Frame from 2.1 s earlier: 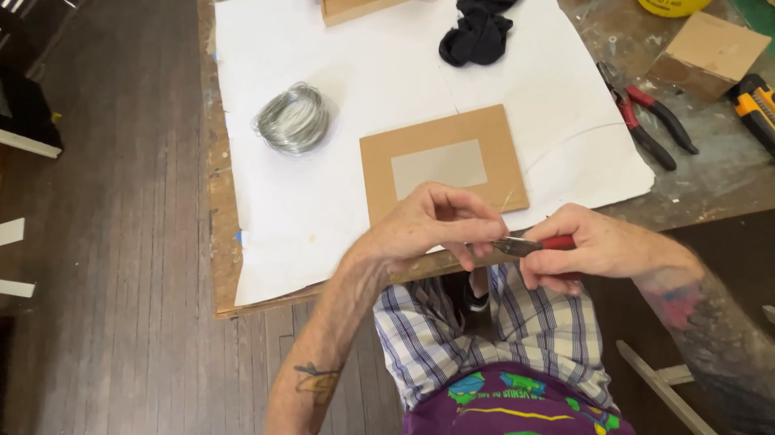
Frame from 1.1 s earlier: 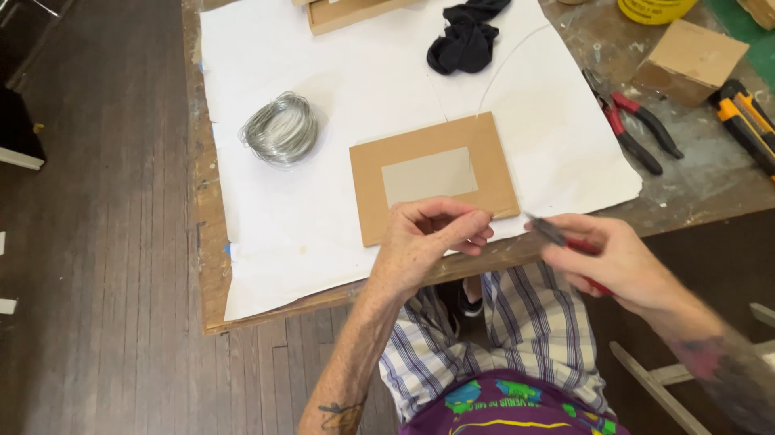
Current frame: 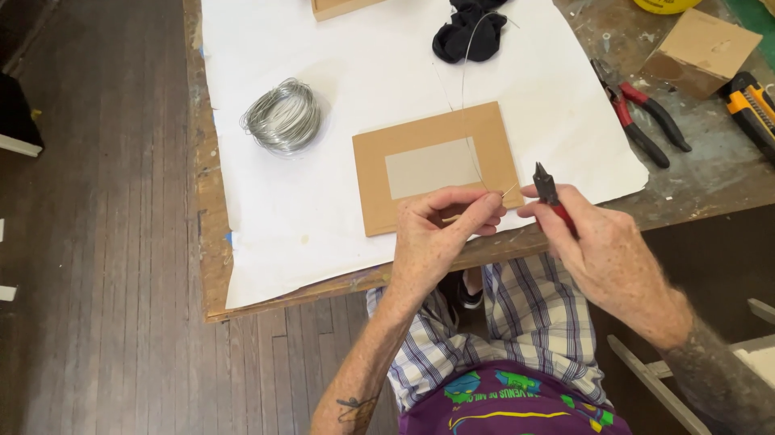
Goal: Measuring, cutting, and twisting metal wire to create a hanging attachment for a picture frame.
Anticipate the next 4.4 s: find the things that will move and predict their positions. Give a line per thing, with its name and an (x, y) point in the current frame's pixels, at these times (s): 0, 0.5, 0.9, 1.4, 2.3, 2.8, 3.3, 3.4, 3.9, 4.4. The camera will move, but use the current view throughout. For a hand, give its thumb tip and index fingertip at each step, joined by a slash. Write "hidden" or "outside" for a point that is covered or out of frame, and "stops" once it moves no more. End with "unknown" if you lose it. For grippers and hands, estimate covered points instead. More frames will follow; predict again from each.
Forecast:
thin length of metal wire: (463, 97) (472, 94) (438, 100) (472, 108) (470, 107) (450, 104) (456, 105) (458, 105) (432, 106) (423, 131)
small red-handled pliers: (556, 208) (528, 212) (529, 214) (531, 224) (525, 243) (522, 237) (531, 234) (529, 228) (588, 223) (560, 228)
left hand: (496, 201)/(501, 202) (506, 202)/(504, 196) (498, 205)/(494, 164) (503, 213)/(501, 166) (502, 231)/(503, 192) (504, 226)/(490, 196) (513, 222)/(497, 193) (515, 220)/(500, 193) (500, 191)/(501, 182) (510, 197)/(509, 190)
right hand: (537, 219)/(537, 207) (515, 228)/(519, 208) (519, 226)/(525, 224) (523, 239)/(521, 243) (517, 260)/(538, 271) (514, 254)/(515, 239) (498, 230)/(527, 262) (498, 231)/(530, 262) (550, 233)/(541, 244) (517, 216)/(521, 205)

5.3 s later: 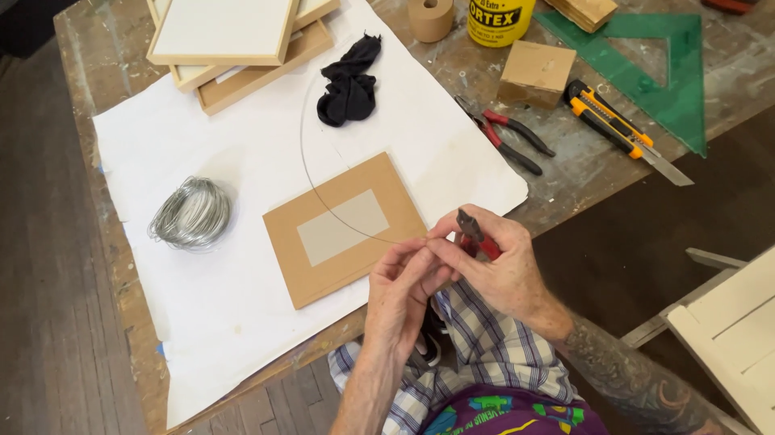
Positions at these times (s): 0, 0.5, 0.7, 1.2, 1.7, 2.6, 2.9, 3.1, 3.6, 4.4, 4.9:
thin length of metal wire: (310, 179) (353, 146) (410, 190) (397, 139) (382, 146) (356, 158) (358, 155) (364, 136) (463, 155) (438, 228) (511, 244)
small red-handled pliers: (481, 239) (487, 252) (494, 224) (491, 217) (545, 186) (447, 197) (416, 241) stops
large red and black pliers: (501, 132) (501, 132) (501, 132) (501, 132) (501, 132) (501, 132) (501, 132) (493, 116) (455, 198) (471, 231) (448, 288)
left hand: (431, 254)/(430, 240) (426, 243)/(426, 234) (450, 254)/(445, 244) (462, 256)/(464, 246) (447, 256)/(444, 243) (399, 252)/(398, 239) (395, 250)/(395, 236) (391, 248)/(394, 234) (415, 252)/(423, 232) (387, 252)/(384, 249) (388, 260)/(387, 260)
right hand: (428, 243)/(430, 234) (442, 245)/(444, 239) (453, 236)/(452, 233) (472, 234)/(470, 242) (528, 175)/(532, 186) (485, 195)/(483, 174) (488, 140)/(496, 115) (489, 131)/(503, 126) (417, 213)/(427, 191) (446, 232)/(437, 220) (440, 264)/(428, 280)

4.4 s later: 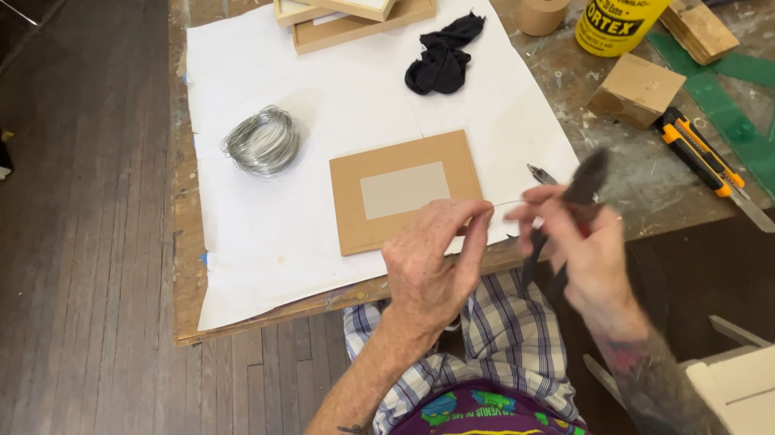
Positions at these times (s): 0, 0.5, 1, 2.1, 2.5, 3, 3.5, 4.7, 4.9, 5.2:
thin length of metal wire: (551, 202) (655, 223) (672, 258) (664, 262) (665, 263) (688, 250) (653, 280) (671, 266) (653, 266) (682, 300)
large red and black pliers: (569, 217) (509, 273) (529, 189) (521, 192) (520, 196) (525, 227) (519, 222) (540, 224) (539, 219) (541, 216)
left hand: (487, 213)/(488, 209) (503, 216)/(511, 213) (515, 245)/(518, 237) (521, 251)/(526, 245) (521, 256)/(529, 250) (535, 274)/(544, 277) (516, 279)/(540, 279) (530, 290)/(532, 282) (542, 294)/(533, 300) (539, 285)/(538, 292)
right hand: (533, 216)/(523, 203) (502, 250)/(483, 262) (525, 181)/(510, 162) (516, 175)/(504, 162) (516, 181)/(502, 168) (465, 193)/(492, 204) (475, 199)/(483, 191) (500, 179)/(512, 203) (500, 175)/(515, 194) (507, 169)/(518, 189)

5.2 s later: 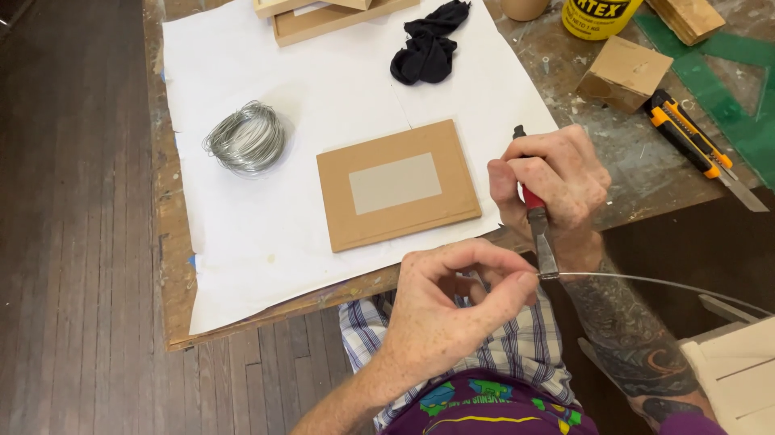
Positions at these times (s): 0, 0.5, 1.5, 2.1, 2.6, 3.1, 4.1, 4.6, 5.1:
thin length of metal wire: (678, 285) (688, 263) (701, 261) (681, 265) (686, 257) (638, 167) (345, 265) (335, 230) (403, 187)
large red and black pliers: (534, 205) (530, 210) (523, 207) (525, 206) (531, 213) (500, 193) (517, 95) stops
left hand: (533, 276)/(533, 283) (529, 277)/(527, 290) (529, 277)/(524, 294) (529, 271)/(522, 288) (523, 274)/(518, 291) (470, 259)/(475, 262) (322, 268)/(326, 261) (321, 250)/(312, 238) (328, 245)/(321, 235)
right hand: (497, 158)/(509, 178) (481, 166)/(501, 182) (476, 173)/(494, 183) (479, 170)/(498, 182) (485, 170)/(514, 199) (465, 171)/(499, 166) (375, 267)/(359, 255) (356, 226)/(344, 224) (364, 231)/(343, 225)

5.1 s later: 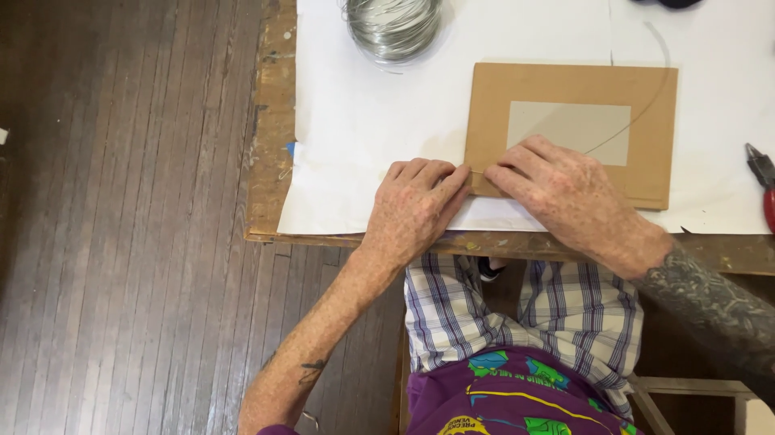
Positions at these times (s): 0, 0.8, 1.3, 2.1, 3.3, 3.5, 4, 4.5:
thin length of metal wire: (599, 145) (599, 147) (601, 148) (599, 150) (566, 184) stops
right hand: (512, 182)/(493, 167) (514, 181)/(494, 169) (514, 177)/(494, 168) (516, 178)/(496, 167) (668, 194)/(669, 181) (679, 185)/(674, 179) (674, 182)/(678, 189) (674, 184)/(678, 192)

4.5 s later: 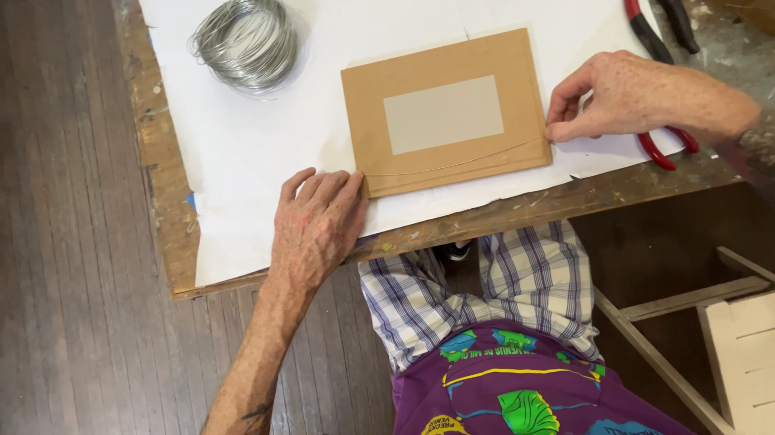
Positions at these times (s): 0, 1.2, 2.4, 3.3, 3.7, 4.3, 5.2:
thin length of metal wire: (458, 163) (459, 164) (588, 99) (602, 62) (609, 95) (625, 103) (625, 66)
small red-handled pliers: (656, 140) (656, 140) (656, 140) (627, 169) (573, 178) (569, 187) (562, 196)
left hand: (359, 194)/(359, 178) (360, 191)/(362, 180) (522, 174)/(523, 142) (543, 165)/(534, 118) (565, 198)/(564, 140) (569, 208)/(575, 152) (577, 220)/(556, 172)
right hand: (553, 136)/(561, 142) (549, 139)/(571, 140) (538, 182)/(547, 178) (617, 175)/(594, 164) (567, 191)/(551, 174) (558, 201)/(554, 174) (636, 192)/(565, 141)

